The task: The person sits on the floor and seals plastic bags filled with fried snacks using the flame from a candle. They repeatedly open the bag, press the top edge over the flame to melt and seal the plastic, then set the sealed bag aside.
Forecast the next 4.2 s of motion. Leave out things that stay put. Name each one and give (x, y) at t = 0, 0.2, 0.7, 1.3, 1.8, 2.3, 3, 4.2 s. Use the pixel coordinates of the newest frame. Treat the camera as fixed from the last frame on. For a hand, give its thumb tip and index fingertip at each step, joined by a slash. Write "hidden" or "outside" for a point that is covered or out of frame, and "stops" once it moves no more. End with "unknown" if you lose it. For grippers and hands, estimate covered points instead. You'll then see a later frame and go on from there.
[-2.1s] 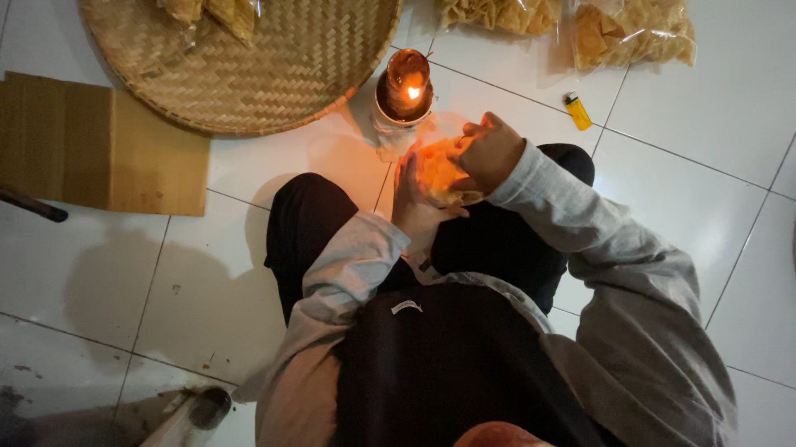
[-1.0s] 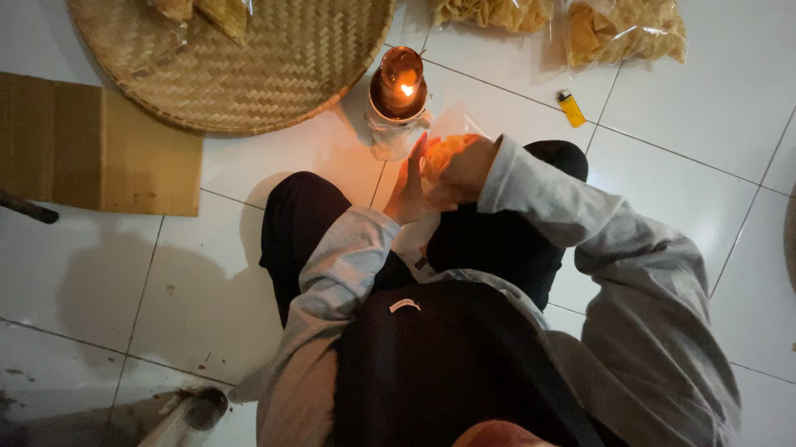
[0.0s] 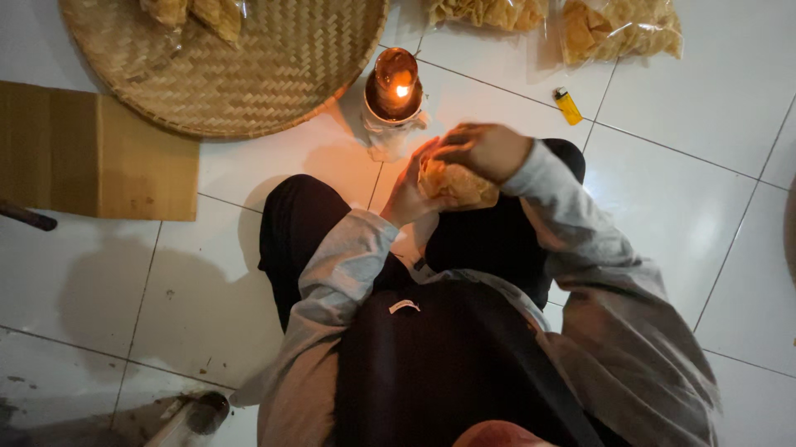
clear plastic bag of fried chips: (455, 181) (458, 186) (464, 172) (459, 166) (457, 170) (444, 173) (439, 170) (431, 162)
left hand: (457, 202)/(434, 138) (457, 211)/(430, 138) (452, 211)/(432, 142) (459, 210)/(423, 134) (456, 206)/(439, 144) (420, 150)/(420, 148) (411, 174)/(419, 153) (373, 169)/(385, 154)
right hand: (463, 163)/(440, 157) (441, 166)/(424, 165) (493, 170)/(487, 168) (505, 200)/(479, 96) (478, 198)/(465, 130) (460, 141)/(458, 136) (467, 189)/(470, 153) (491, 152)/(488, 153)

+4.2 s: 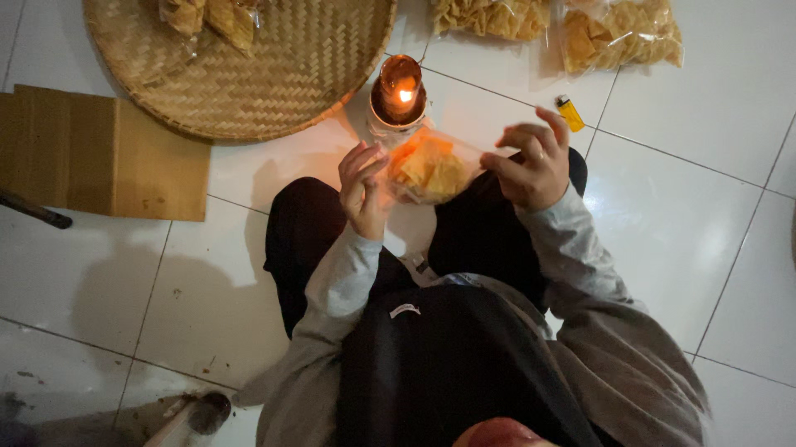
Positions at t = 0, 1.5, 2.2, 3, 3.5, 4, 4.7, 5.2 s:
clear plastic bag of fried chips: (430, 169) (415, 171) (416, 181) (417, 178) (421, 182) (431, 191) (432, 186) (423, 182)
left hand: (374, 176)/(385, 161) (358, 157)/(376, 161) (353, 152)/(371, 157) (353, 154)/(371, 157) (362, 151)/(377, 157) (441, 148)/(425, 129) (426, 144)/(422, 145) (411, 133)/(402, 133)
right hand: (489, 159)/(487, 159) (454, 147)/(467, 143) (445, 130)/(446, 115) (448, 130)/(455, 130) (454, 122)/(461, 130) (445, 129)/(452, 134) (436, 144)/(438, 146) (441, 121)/(435, 127)

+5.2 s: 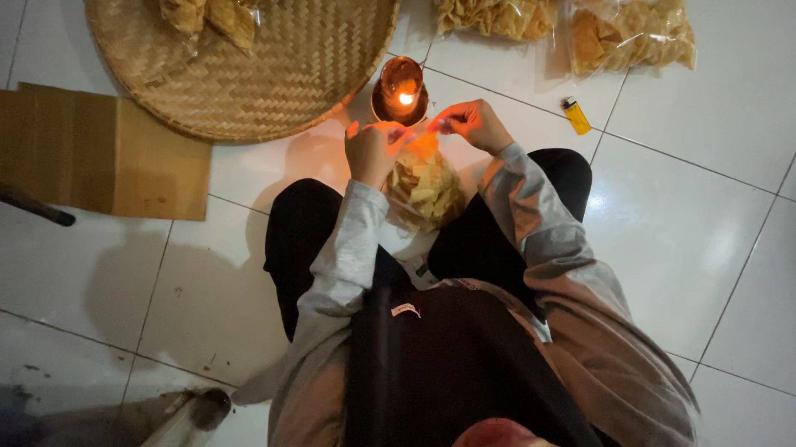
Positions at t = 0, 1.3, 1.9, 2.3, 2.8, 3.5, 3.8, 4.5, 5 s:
left hand: (413, 134)/(403, 134) (412, 136)/(401, 136) (414, 139)/(407, 134) (414, 140)/(411, 143) (423, 151)/(415, 148) (421, 148)/(415, 139) (415, 146)/(408, 144) (406, 158)/(406, 154) (411, 158)/(408, 160)
right hand: (443, 123)/(436, 128) (445, 120)/(440, 126) (451, 123)/(445, 128) (445, 131)/(445, 133) (434, 150)/(435, 144) (441, 138)/(441, 135) (440, 137)/(440, 136) (457, 135)/(454, 136) (429, 147)/(426, 138)

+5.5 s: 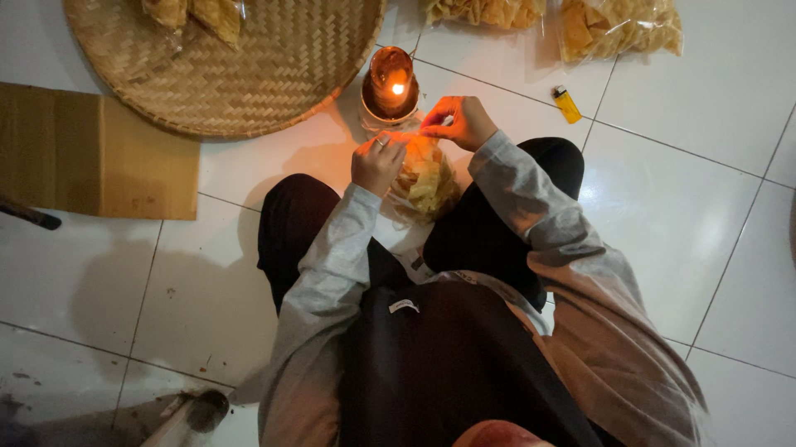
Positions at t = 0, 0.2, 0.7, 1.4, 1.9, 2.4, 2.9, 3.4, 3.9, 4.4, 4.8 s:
clear plastic bag of fried chips: (423, 178) (423, 177) (422, 181) (422, 162) (419, 162) (417, 163) (416, 163) (413, 163) (410, 164) (406, 166) (403, 169)
left hand: (402, 149)/(405, 144) (399, 145)/(401, 135) (407, 134)/(400, 133) (400, 117)/(392, 118) (399, 116)/(391, 115) (397, 118)/(387, 118) (393, 122)/(386, 121) (389, 124)/(382, 125) (386, 126)/(380, 129) (382, 128)/(374, 130) (380, 130)/(374, 133)
right hand: (426, 132)/(428, 127) (422, 134)/(422, 127) (419, 128)/(422, 124) (425, 110)/(420, 110) (424, 107)/(419, 110) (423, 106)/(421, 107) (421, 108)/(420, 107) (420, 110)/(419, 108) (417, 110)/(415, 110) (415, 112)/(411, 111) (414, 116)/(427, 109)

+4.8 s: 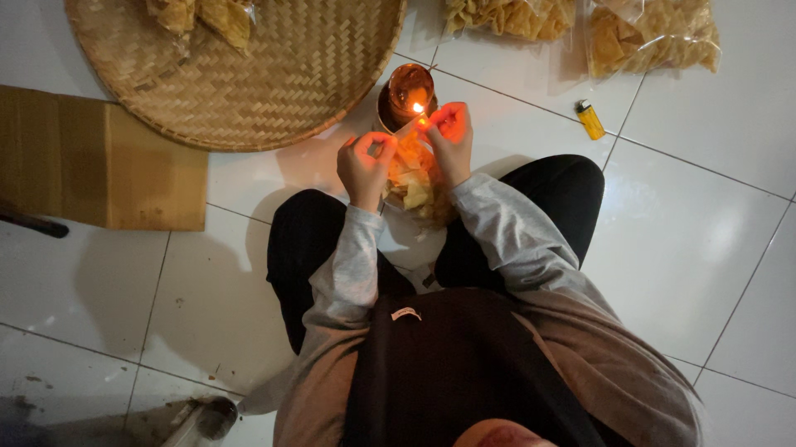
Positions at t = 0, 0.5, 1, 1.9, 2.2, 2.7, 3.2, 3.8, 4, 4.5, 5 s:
clear plastic bag of fried chips: (414, 176) (436, 187) (438, 181) (447, 165) (448, 165) (450, 159) (458, 157) (466, 166) (463, 169) stops
left hand: (392, 138)/(386, 141) (418, 148)/(411, 145) (422, 142)/(415, 142) (410, 141)/(409, 138) (411, 146)/(416, 138) (427, 141)/(397, 118) (409, 143)/(410, 128) (415, 154)/(425, 152) (416, 152)/(424, 151) (423, 149)/(424, 139) (421, 152)/(418, 136)
right hand: (426, 124)/(439, 118) (434, 148)/(432, 133) (463, 123)/(463, 114) (471, 102)/(467, 111) (474, 108)/(473, 112) (484, 102)/(483, 108) (500, 103)/(499, 105) (469, 121)/(465, 108) (445, 141)/(440, 131) stops

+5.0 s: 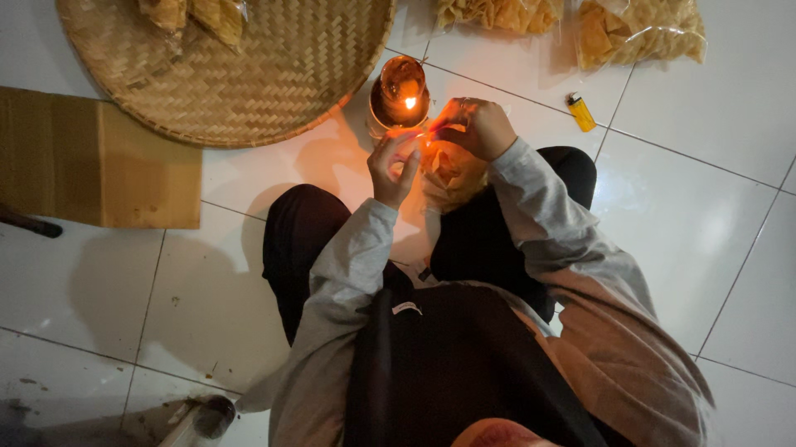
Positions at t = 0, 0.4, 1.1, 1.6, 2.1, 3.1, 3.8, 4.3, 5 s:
clear plastic bag of fried chips: (454, 168) (454, 169) (455, 170) (455, 172) (453, 168) (440, 160) (508, 232) (464, 194) (454, 193)
left hand: (416, 150)/(413, 134) (422, 141)/(417, 130) (423, 143)/(423, 142) (428, 151)/(428, 148) (425, 154)/(421, 138) (411, 130)/(404, 126) (472, 192)/(475, 187) (415, 126)/(412, 122) (401, 119)/(401, 118)
right hand: (436, 138)/(436, 129) (439, 134)/(434, 124) (456, 134)/(463, 127) (437, 143)/(435, 134) (436, 136)/(444, 122) (433, 126)/(432, 106) (515, 187)/(515, 182) (434, 118)/(440, 105) (441, 112)/(436, 84)

